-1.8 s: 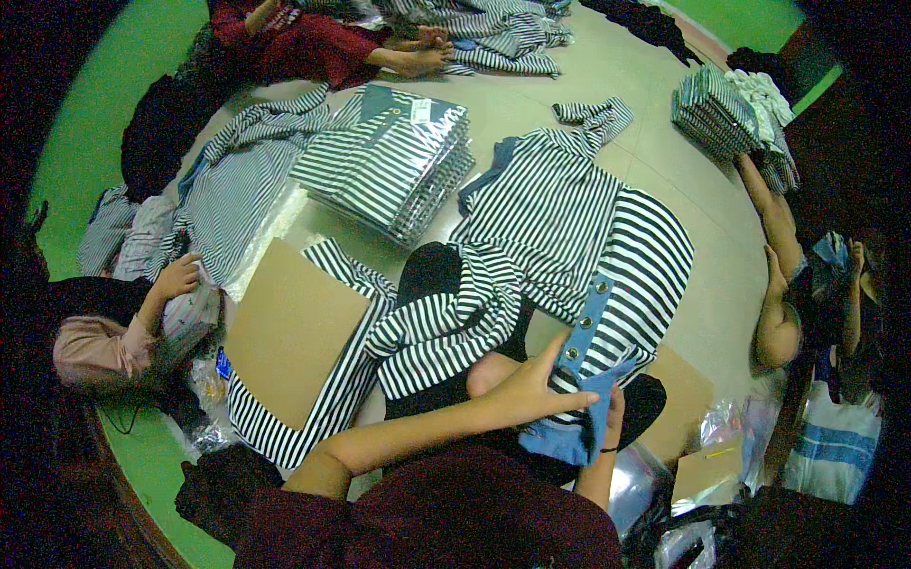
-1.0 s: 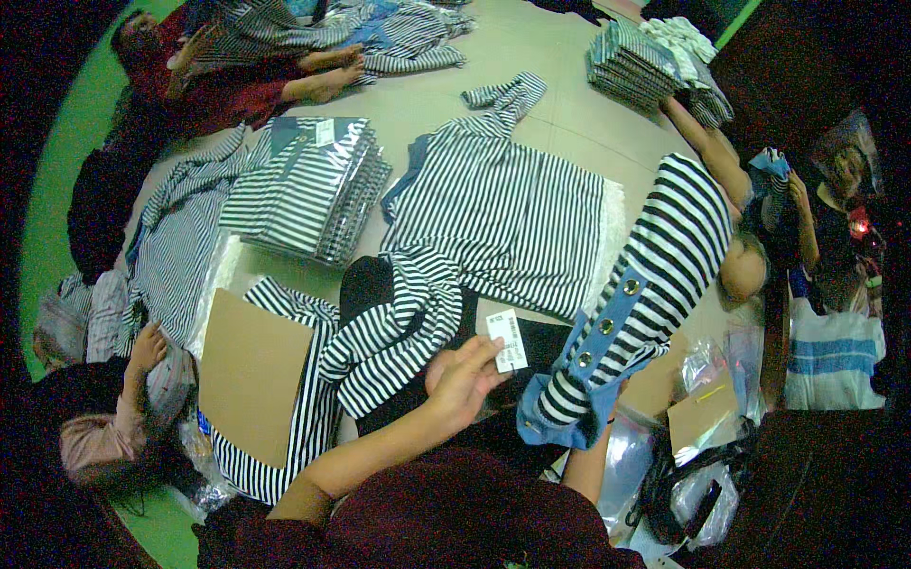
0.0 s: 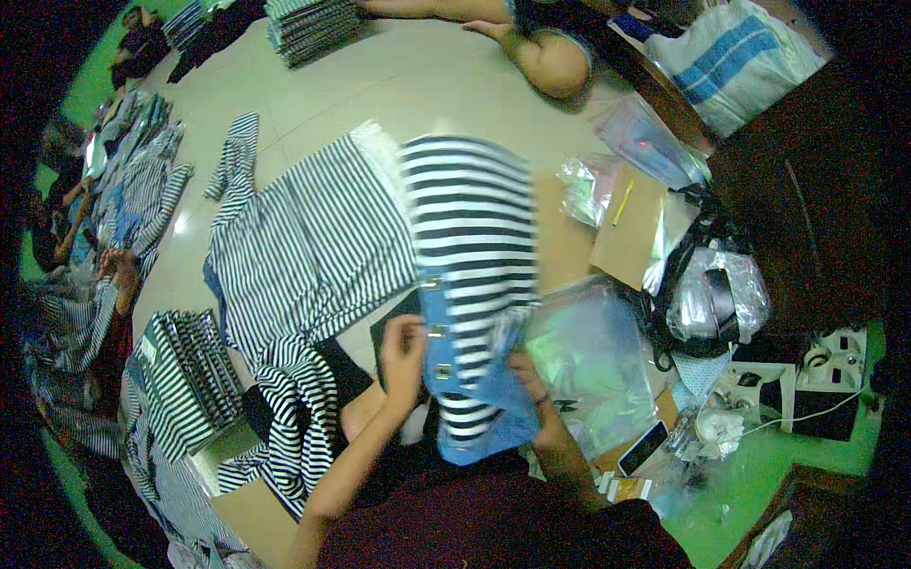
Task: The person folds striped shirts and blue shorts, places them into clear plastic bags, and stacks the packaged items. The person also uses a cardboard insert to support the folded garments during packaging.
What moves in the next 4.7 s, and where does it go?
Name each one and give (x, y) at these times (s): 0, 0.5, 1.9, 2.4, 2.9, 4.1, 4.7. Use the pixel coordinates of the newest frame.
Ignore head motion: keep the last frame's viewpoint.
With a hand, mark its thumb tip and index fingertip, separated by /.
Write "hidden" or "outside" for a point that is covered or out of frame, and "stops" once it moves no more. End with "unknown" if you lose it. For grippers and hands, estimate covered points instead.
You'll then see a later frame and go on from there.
folded striped shirt with blue collar: (474, 292) (751, 392) (676, 324) (409, 293) (409, 287) (365, 304) (351, 302)
clear plastic bag: hidden (582, 375) (413, 269) (282, 250) (289, 261) (290, 224) (289, 246)
left hand: (429, 338)/(426, 326) (535, 353)/(543, 332) (325, 245)/(319, 242) (236, 249)/(216, 243) (303, 250)/(285, 232) (307, 267)/(305, 269) (338, 305)/(333, 301)
right hand: (491, 365)/(482, 343) (699, 416)/(705, 409) (633, 403)/(646, 392) (447, 333)/(448, 291) (428, 318)/(439, 288) (397, 321)/(395, 297) (376, 323)/(377, 288)

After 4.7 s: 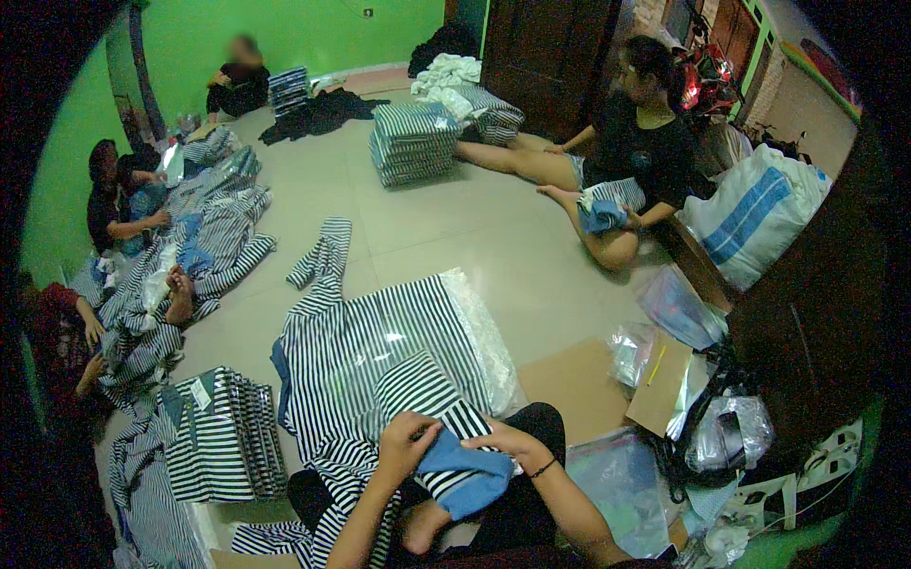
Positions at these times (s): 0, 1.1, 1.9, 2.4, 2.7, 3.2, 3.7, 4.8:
folded striped shirt with blue collar: (441, 427) (442, 365) (422, 356) (426, 347) (429, 353) (439, 351) (426, 368) (418, 375)
clear plastic bag: (399, 367) (425, 305) (415, 340) (401, 344) (408, 348) (419, 348) (411, 362) (414, 366)
brown cardboard sheet: hidden hidden hidden hidden (481, 227) (481, 227) (481, 227) (501, 255)
left hand: (434, 427)/(429, 422) (429, 435)/(399, 396) (422, 409)/(427, 413) (419, 397)/(425, 399) (413, 395)/(414, 399) (408, 391)/(410, 394) (410, 403)/(402, 408) (393, 416)/(374, 420)
right hand: (462, 447)/(457, 418) (472, 429)/(478, 379) (439, 390)/(450, 362) (456, 385)/(444, 354) (449, 384)/(440, 345) (440, 390)/(437, 368) (447, 419)/(445, 390) (540, 274)/(549, 274)

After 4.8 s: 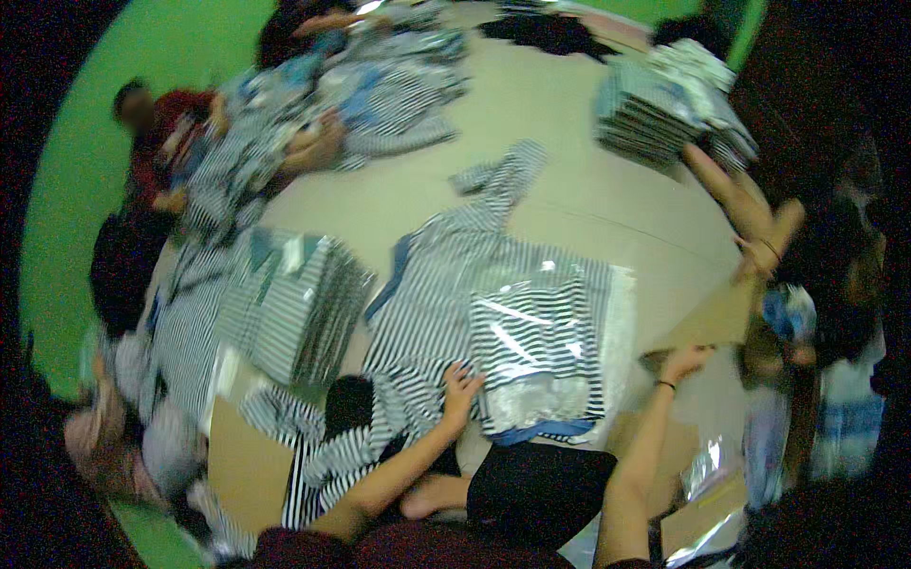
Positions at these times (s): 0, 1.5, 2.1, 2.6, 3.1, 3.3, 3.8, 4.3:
folded striped shirt with blue collar: (532, 358) (455, 393) stops
clear plastic bag: (534, 346) (456, 377) stops
brown cardboard sheet: (707, 323) (182, 485) (221, 478) (224, 477) (251, 471) (249, 468) (242, 472) (270, 470)
left hand: (480, 376)/(458, 364) (249, 537)/(238, 521) (299, 533)/(289, 531) (296, 531)/(289, 536) (218, 463)/(210, 462) (224, 432)/(231, 432) (225, 443)/(229, 436) (224, 441)/(234, 440)
right hand: (700, 335)/(706, 339) (222, 402)/(222, 388) (255, 410)/(256, 391) (258, 413)/(258, 390) (271, 421)/(265, 397) (270, 420)/(265, 397) (272, 430)/(265, 407) (286, 397)/(288, 396)

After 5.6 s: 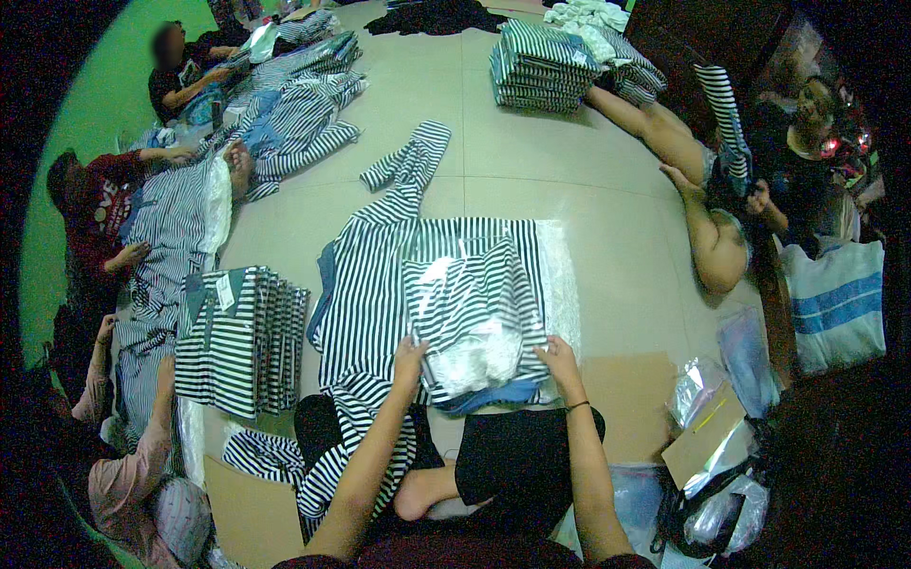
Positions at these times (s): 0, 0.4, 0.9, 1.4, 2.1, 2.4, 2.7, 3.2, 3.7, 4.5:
folded striped shirt with blue collar: (470, 323) (462, 331) (462, 331) (458, 325) (456, 317) (459, 314) (461, 323) (463, 326) (463, 323) (448, 333)
clear plastic bag: (473, 310) (462, 318) (462, 318) (462, 311) (459, 305) (462, 305) (463, 308) (466, 310) (465, 308) (451, 327)
left hand: (426, 346)/(415, 338) (443, 330)/(426, 305) (439, 295)/(411, 272) (411, 357)/(389, 334) (483, 357)/(481, 349) (485, 365)/(482, 357) (430, 367)/(422, 353) (400, 379)/(403, 384) (401, 364)/(404, 371) (305, 175)/(320, 175)
right hand: (531, 350)/(540, 342) (494, 318)/(514, 289) (486, 283)/(503, 261) (529, 347)/(533, 347) (464, 374)/(481, 344) (487, 366)/(513, 340) (490, 393)/(500, 372) (532, 373)/(532, 367) (524, 360)/(522, 361) (613, 210)/(605, 201)

